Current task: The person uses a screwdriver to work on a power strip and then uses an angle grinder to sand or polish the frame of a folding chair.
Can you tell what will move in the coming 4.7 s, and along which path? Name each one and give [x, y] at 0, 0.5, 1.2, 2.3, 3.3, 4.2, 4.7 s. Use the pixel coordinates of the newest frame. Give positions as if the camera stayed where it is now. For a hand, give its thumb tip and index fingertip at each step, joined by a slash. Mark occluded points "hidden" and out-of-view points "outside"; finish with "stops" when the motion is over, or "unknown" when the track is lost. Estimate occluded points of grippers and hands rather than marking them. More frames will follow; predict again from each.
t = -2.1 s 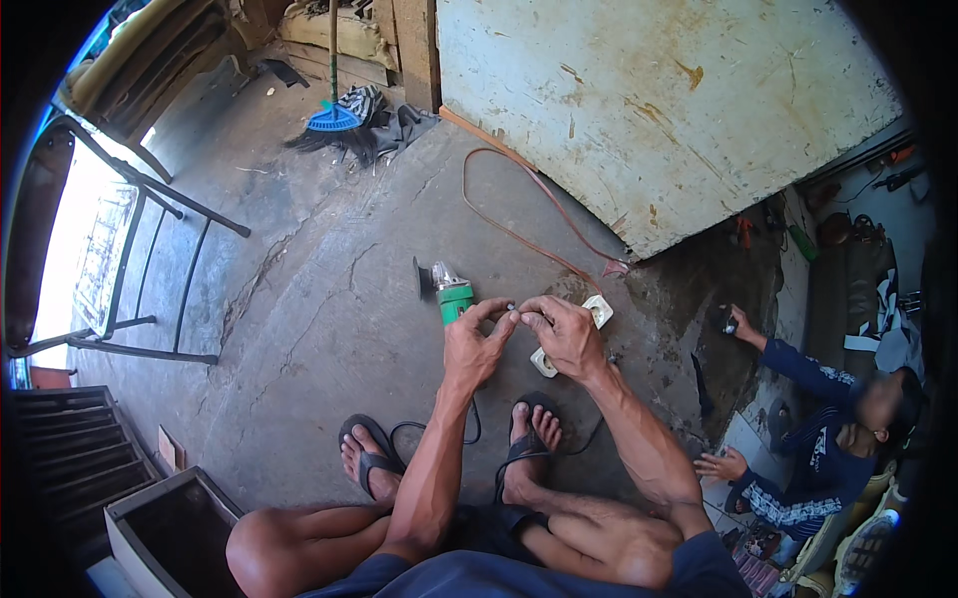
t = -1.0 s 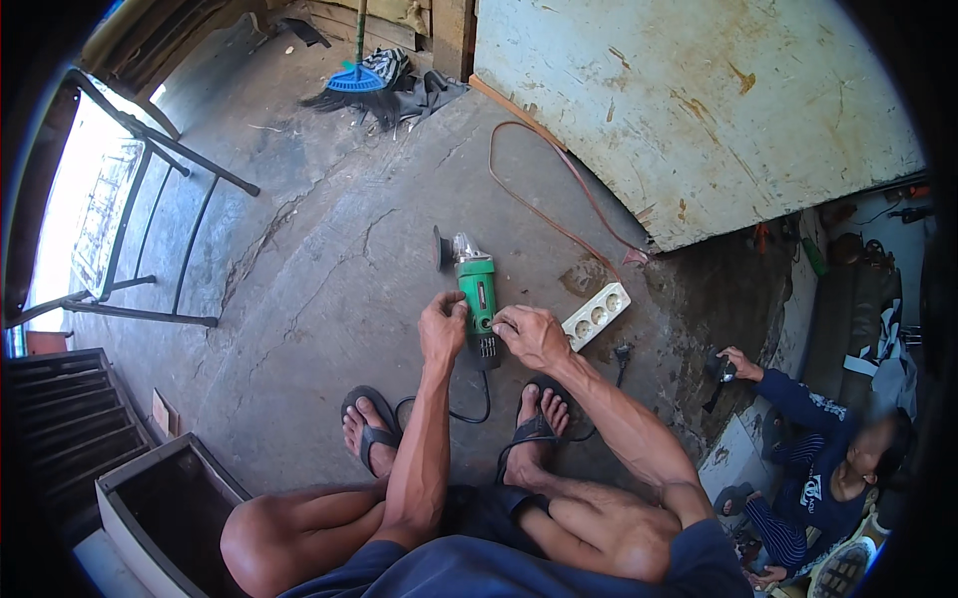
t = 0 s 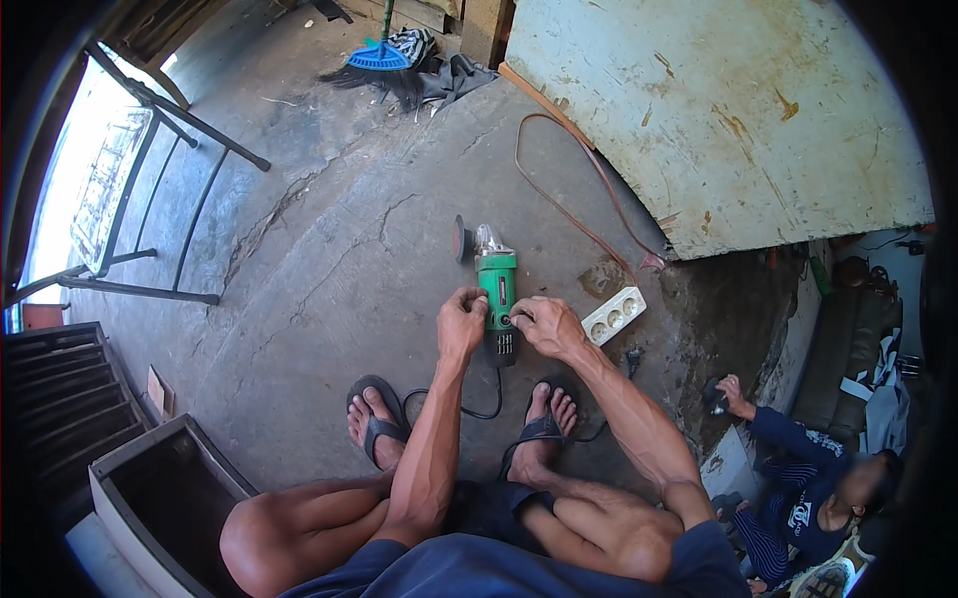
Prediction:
dark-handled screwdriver: hidden [578, 322] hidden hidden [577, 342] [570, 335] hidden
small carbon brush: hidden hidden [546, 299] [566, 311] [548, 292] [542, 278] [546, 279]
left hand: [481, 299]/[479, 293] [482, 297]/[479, 293] [541, 305]/[537, 298] [562, 316]/[555, 304] [546, 299]/[540, 288] [535, 284]/[529, 273] [543, 287]/[536, 276]
right hand: [515, 317]/[515, 313] [517, 319]/[514, 312] [558, 305]/[554, 298] [574, 316]/[576, 307] [561, 296]/[562, 293] [555, 283]/[549, 275] [559, 277]/[555, 275]

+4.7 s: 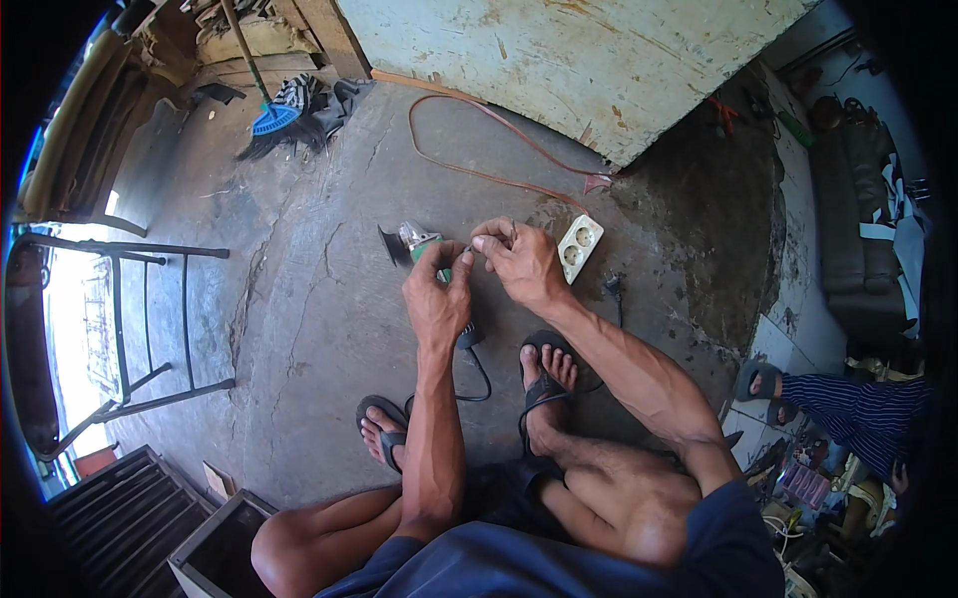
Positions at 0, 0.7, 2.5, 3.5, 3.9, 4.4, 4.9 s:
left hand: [469, 256]/[460, 250] [462, 257]/[458, 253] [437, 287]/[438, 289] stops
right hand: [480, 241]/[479, 240] [483, 251]/[477, 234] [467, 293]/[461, 291] [469, 291]/[471, 286] [467, 294]/[469, 288] [472, 302]/[476, 296] [466, 303]/[470, 299]

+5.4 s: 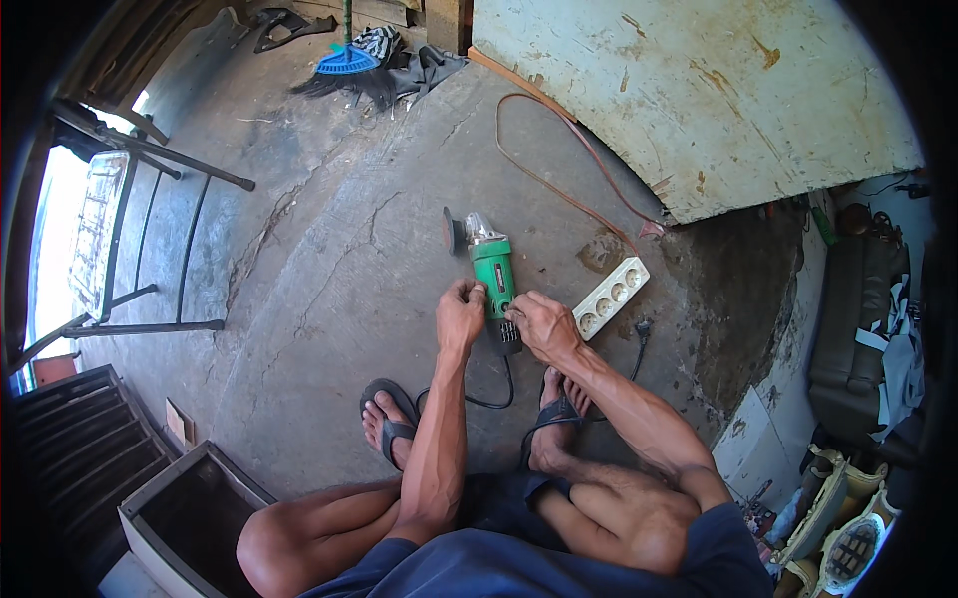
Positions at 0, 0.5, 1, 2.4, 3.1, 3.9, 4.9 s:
left hand: [478, 286]/[478, 288] [478, 288]/[479, 289] [474, 288]/[474, 291] [489, 326]/[458, 296] [513, 323]/[473, 299] stops
right hand: [512, 314]/[517, 311] [511, 314]/[515, 306] [516, 297]/[524, 300] [501, 309]/[502, 297] [508, 317]/[508, 308] [506, 311]/[507, 305] [499, 305]/[515, 300]

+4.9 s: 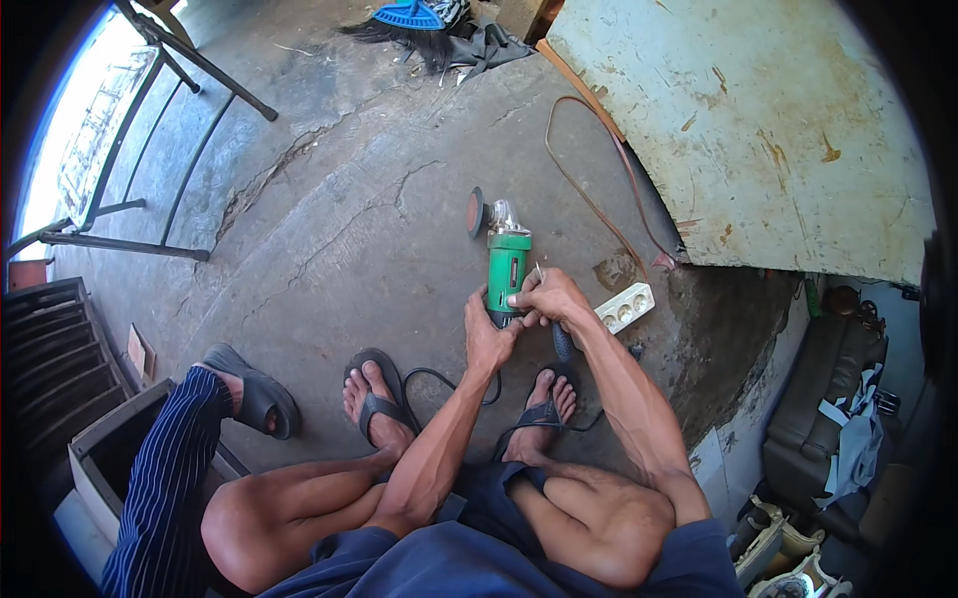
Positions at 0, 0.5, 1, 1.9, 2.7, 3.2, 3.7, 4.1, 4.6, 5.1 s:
dark-handled screwdriver: [558, 332] [575, 366] [576, 409] [535, 313] [540, 309] [540, 310] [544, 312] [546, 310] [539, 308] [543, 317]
left hand: [518, 323]/[484, 289] [521, 315]/[493, 288] [516, 311]/[512, 298] [517, 313]/[512, 299] [524, 311]/[519, 295] [524, 311]/[518, 294] [525, 312]/[494, 287] stops
right hand: [511, 300]/[528, 299] [550, 322]/[553, 325] [558, 383]/[556, 373] [547, 327]/[547, 317] [546, 315]/[553, 299] [547, 309]/[555, 300] [548, 316]/[562, 305] [548, 316]/[562, 308] [535, 321]/[550, 302] [550, 329]/[563, 310]

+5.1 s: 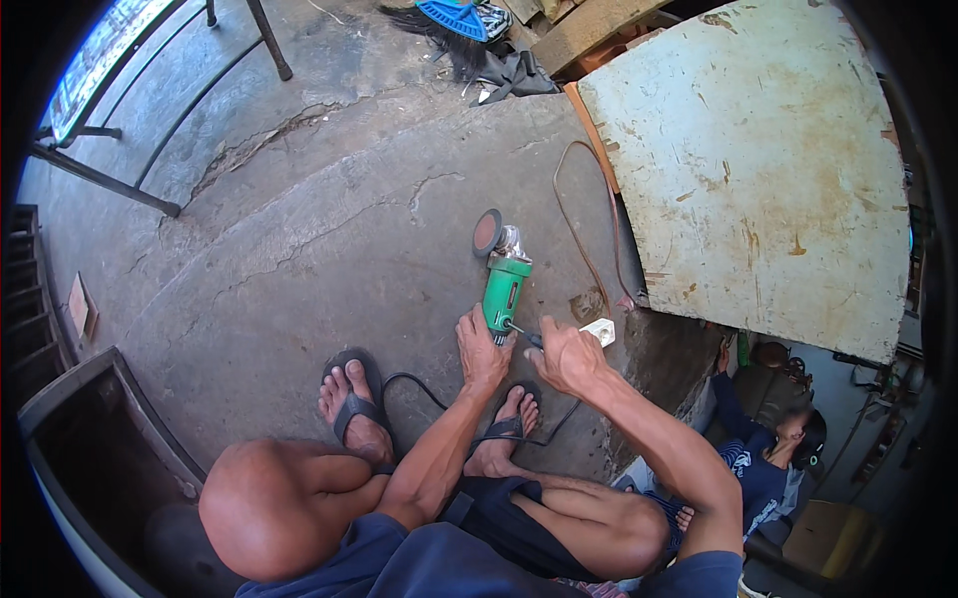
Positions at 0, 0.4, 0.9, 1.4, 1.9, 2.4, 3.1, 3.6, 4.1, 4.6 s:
dark-handled screwdriver: [531, 338] [533, 338] [543, 348] [534, 340] [542, 345] [549, 343] [559, 317] [549, 321] [545, 324] [548, 333]
right hand: [538, 349]/[549, 334] [540, 347]/[551, 336] [553, 362]/[561, 349] [537, 352]/[552, 346] [556, 359]/[546, 338] [547, 349]/[552, 337] [567, 325]/[564, 314] [555, 325]/[553, 316] [549, 325]/[550, 320] [548, 338]/[548, 332]

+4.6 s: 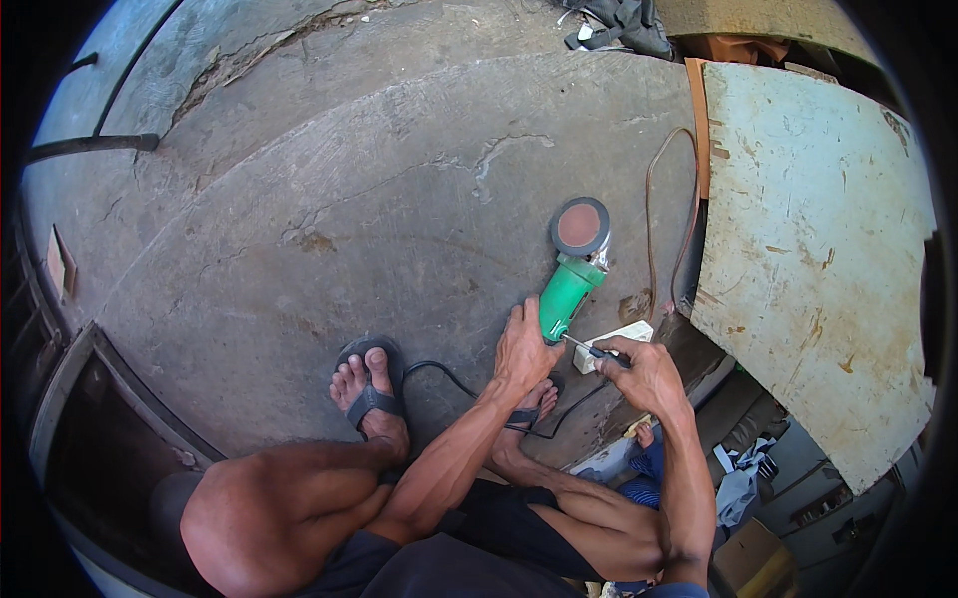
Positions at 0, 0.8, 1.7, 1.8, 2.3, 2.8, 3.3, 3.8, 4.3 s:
green angle grinder: [570, 286] [574, 287] [542, 266] [551, 266] [556, 269] stops
dark-handled screwdriver: [600, 353] [596, 361] [568, 355] stops
black power plug with cord: hidden hidden [615, 374] [605, 374] [611, 362] [605, 348] stops
left hand: [559, 345]/[536, 302] [557, 347]/[536, 301] [540, 326]/[514, 294] [545, 326]/[519, 294] [540, 321]/[523, 288] [542, 323]/[524, 289] [542, 322]/[524, 289] [538, 322]/[519, 290] [547, 321]/[525, 287]
right hand: [602, 365]/[601, 350] [600, 372]/[599, 353] [584, 373]/[589, 364] [603, 376]/[611, 375] [611, 365]/[613, 360] [611, 349]/[606, 352] stops

